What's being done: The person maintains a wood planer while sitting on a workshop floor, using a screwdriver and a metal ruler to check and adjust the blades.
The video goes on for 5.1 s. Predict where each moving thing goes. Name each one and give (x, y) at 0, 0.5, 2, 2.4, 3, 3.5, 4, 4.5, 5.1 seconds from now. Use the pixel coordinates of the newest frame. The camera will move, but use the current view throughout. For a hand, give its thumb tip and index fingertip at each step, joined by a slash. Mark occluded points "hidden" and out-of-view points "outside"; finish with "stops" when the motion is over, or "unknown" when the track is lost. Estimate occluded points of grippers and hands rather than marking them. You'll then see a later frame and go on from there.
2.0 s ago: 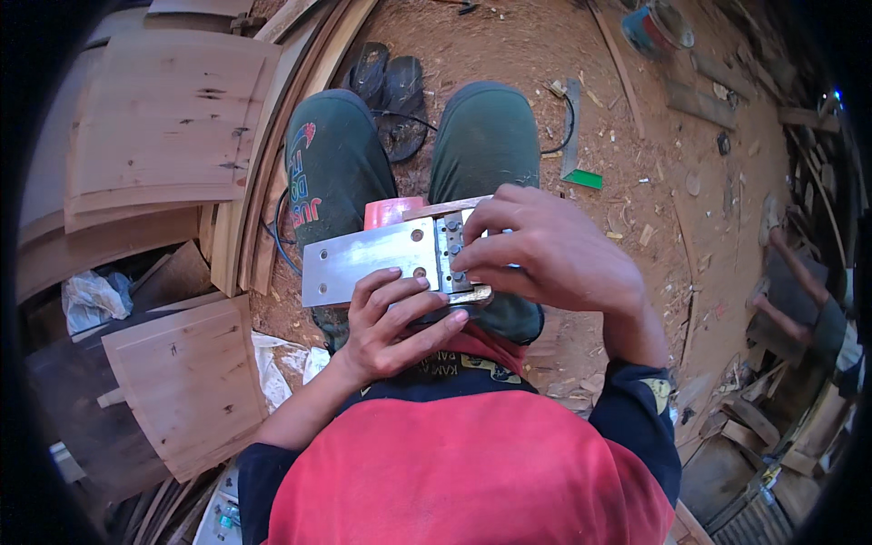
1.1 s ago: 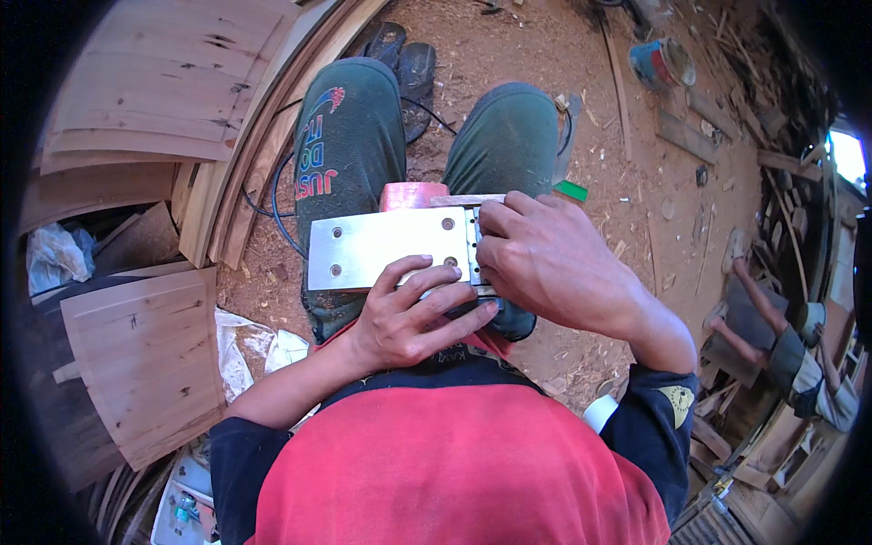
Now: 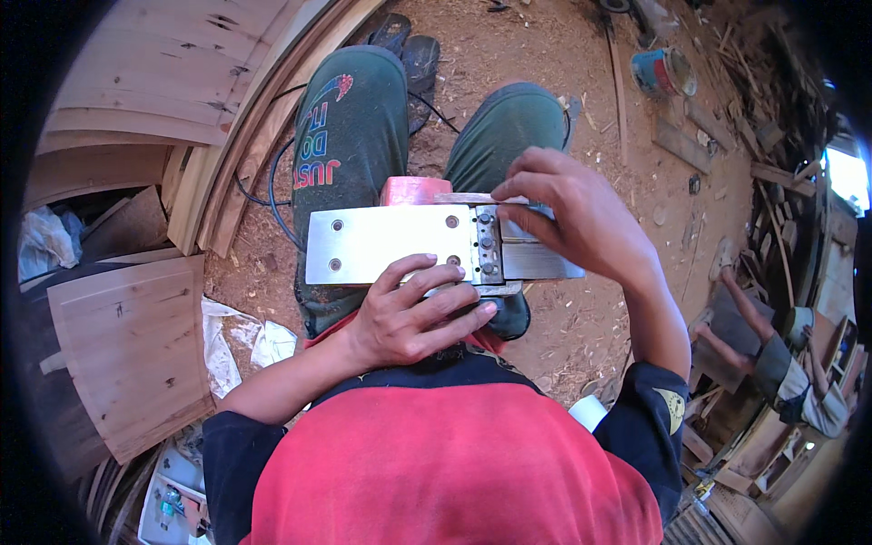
black Y-shaped socket wrench: hidden hidden hidden hidden hidden hidden (527, 251) (556, 243) (669, 139)
right hand: (503, 234)/(504, 214) (494, 224)/(491, 214) (495, 276)/(498, 258) (500, 281)/(501, 272) (504, 283)/(503, 268) (502, 271)/(500, 258) (527, 242)/(534, 248) (553, 234)/(562, 235) (673, 118)/(667, 112)

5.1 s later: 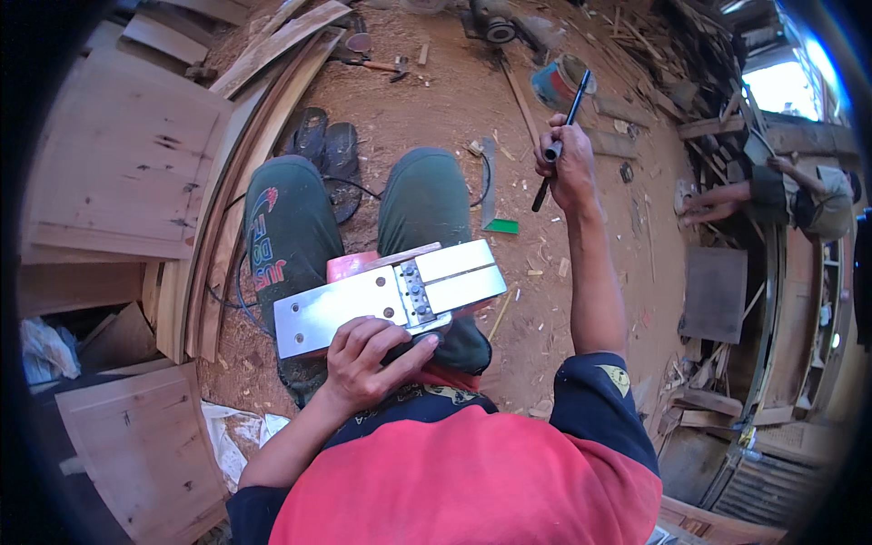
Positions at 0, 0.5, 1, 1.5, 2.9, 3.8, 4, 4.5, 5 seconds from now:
black Y-shaped socket wrench: (559, 144) (402, 240) (390, 261) (435, 215) hidden hidden hidden hidden (480, 270)
left hand: (415, 355)/(431, 344) (419, 350)/(433, 341) (417, 355)/(435, 340) (418, 350)/(431, 342) (418, 354)/(410, 353) (419, 362)/(418, 354) (417, 362)/(417, 354) (417, 362)/(416, 354) (410, 355)/(407, 348)
right hand: (556, 124)/(550, 121) (411, 212)/(407, 188) (399, 248)/(381, 219) (482, 156)/(491, 157) (428, 282)/(404, 287) (426, 320)/(418, 311) (426, 318)/(417, 307) (424, 317)/(418, 309) (442, 232)/(428, 215)

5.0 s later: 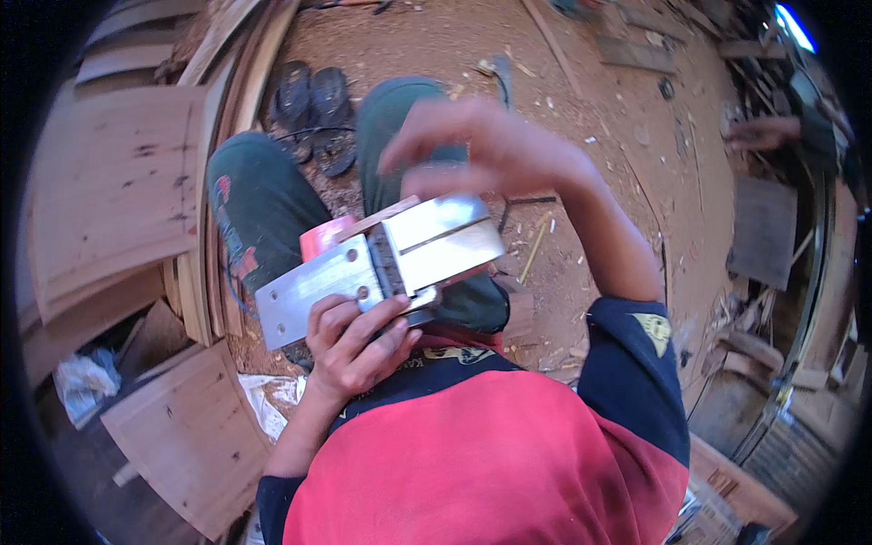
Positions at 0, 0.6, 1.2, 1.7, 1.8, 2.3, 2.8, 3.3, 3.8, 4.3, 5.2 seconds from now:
metal try square with green handle: (504, 87) (507, 116) (581, 113) (361, 215) (356, 227) (355, 237) (361, 234) (365, 224) (369, 220) (373, 219) (372, 302)
left hand: (410, 329)/(401, 326) (414, 341)/(419, 340) (420, 320)/(428, 313) (412, 330)/(434, 316) (411, 330)/(432, 321) (412, 328)/(430, 319) (416, 321)/(425, 317) (404, 316)/(407, 295) (399, 312)/(396, 283) (399, 312)/(398, 286) (400, 327)/(420, 320)
right hand: (431, 183)/(412, 163) (515, 155)/(545, 151) (622, 127)/(616, 125) (500, 65)/(488, 61) (460, 75)/(456, 74) (459, 91)/(445, 87) (442, 80)/(446, 81) (404, 59)/(411, 71) (385, 51)/(394, 65) (386, 50)/(388, 63) (416, 109)/(421, 108)

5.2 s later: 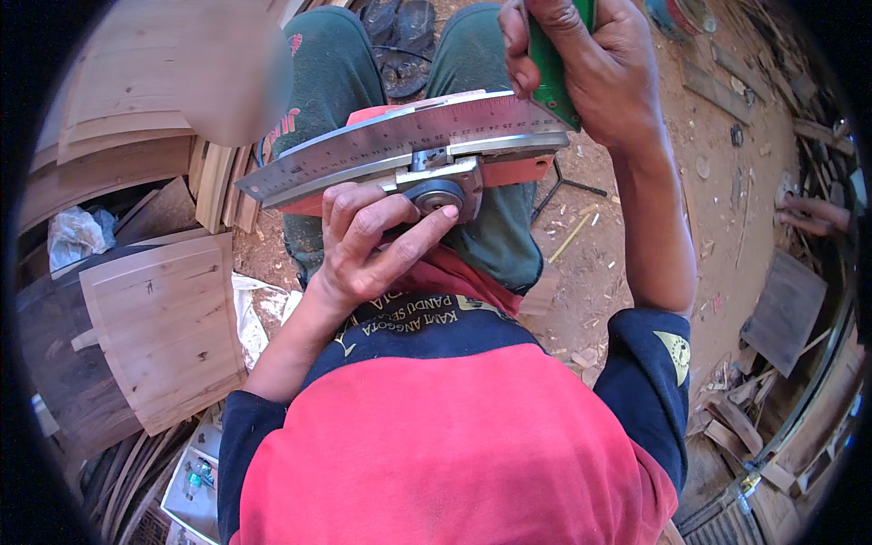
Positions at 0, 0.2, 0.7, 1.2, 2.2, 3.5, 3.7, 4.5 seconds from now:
metal try square with green handle: (420, 131) (420, 131) (424, 132) (444, 104) (435, 78) (419, 92) stops
left hand: (425, 229)/(454, 215) (426, 228)/(453, 214) (430, 216)/(442, 207) (437, 216)/(448, 197) (430, 220)/(402, 222) (440, 230)/(427, 202) (440, 229)/(426, 201) (447, 229)/(431, 206)

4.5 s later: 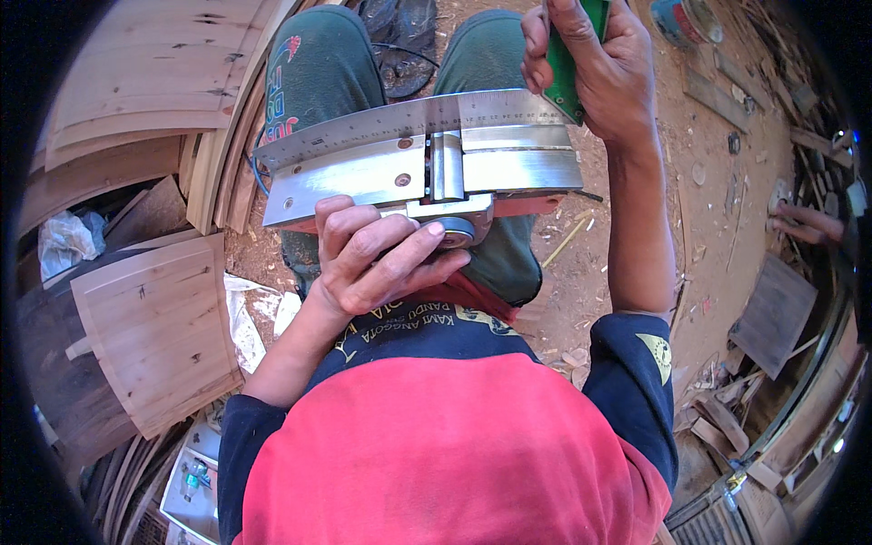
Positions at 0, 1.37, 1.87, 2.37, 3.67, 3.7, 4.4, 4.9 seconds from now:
red electric planer with silver sole: (424, 169) (424, 169) (426, 172) (431, 171) (451, 176) stops
metal try square with green handle: (431, 113) (430, 111) (430, 111) (434, 110) (419, 90) stops
left hand: (451, 251)/(439, 233) (445, 242)/(450, 230) (439, 242)/(447, 230) (449, 245)/(439, 236) (433, 232)/(419, 222) stops
right hand: outside outside/(548, 0) outside/(547, 1) outside outside outside outside outside

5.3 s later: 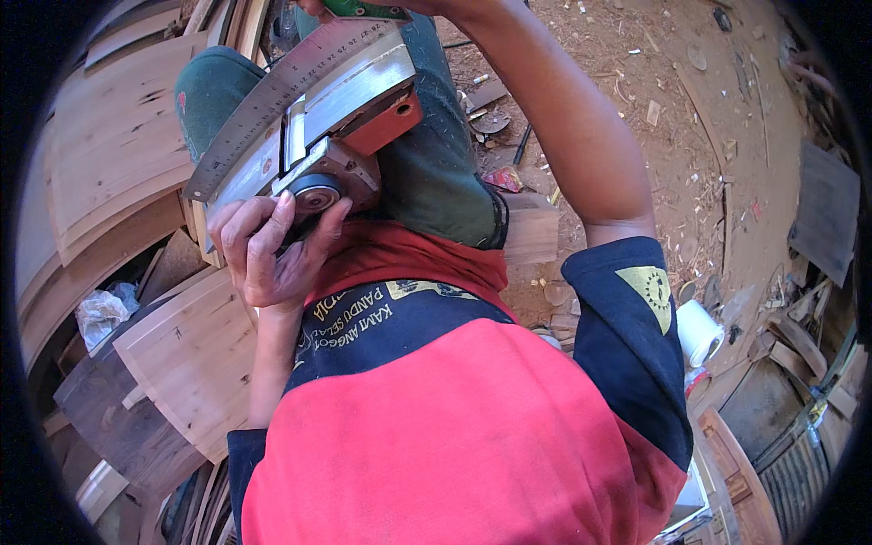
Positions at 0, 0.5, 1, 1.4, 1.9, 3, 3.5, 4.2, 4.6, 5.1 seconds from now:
red electric planer with silver sole: (317, 140) (313, 140) (312, 155) (312, 157) (313, 157) (304, 140) (298, 127) (311, 143) (308, 146) (302, 153)
black Y-shaped socket wrench: (526, 136) (526, 136) (526, 136) (526, 136) (526, 136) (542, 116) (617, 54) outside outside (537, 134)
metal try square with green handle: (290, 79) (288, 83) (285, 120) (286, 124) (288, 123) (544, 20) stops
left hand: (336, 201)/(292, 197) (338, 203)/(292, 199) (340, 204)/(293, 200) (338, 203)/(292, 200) (339, 205)/(294, 201) (340, 219)/(325, 194) (328, 217)/(338, 167) (341, 220)/(308, 222) (337, 225)/(303, 227) (341, 227)/(316, 197)
right hand: outside outside outside outside outside (530, 104)/(547, 104) (612, 44)/(626, 57) outside outside (538, 123)/(548, 131)

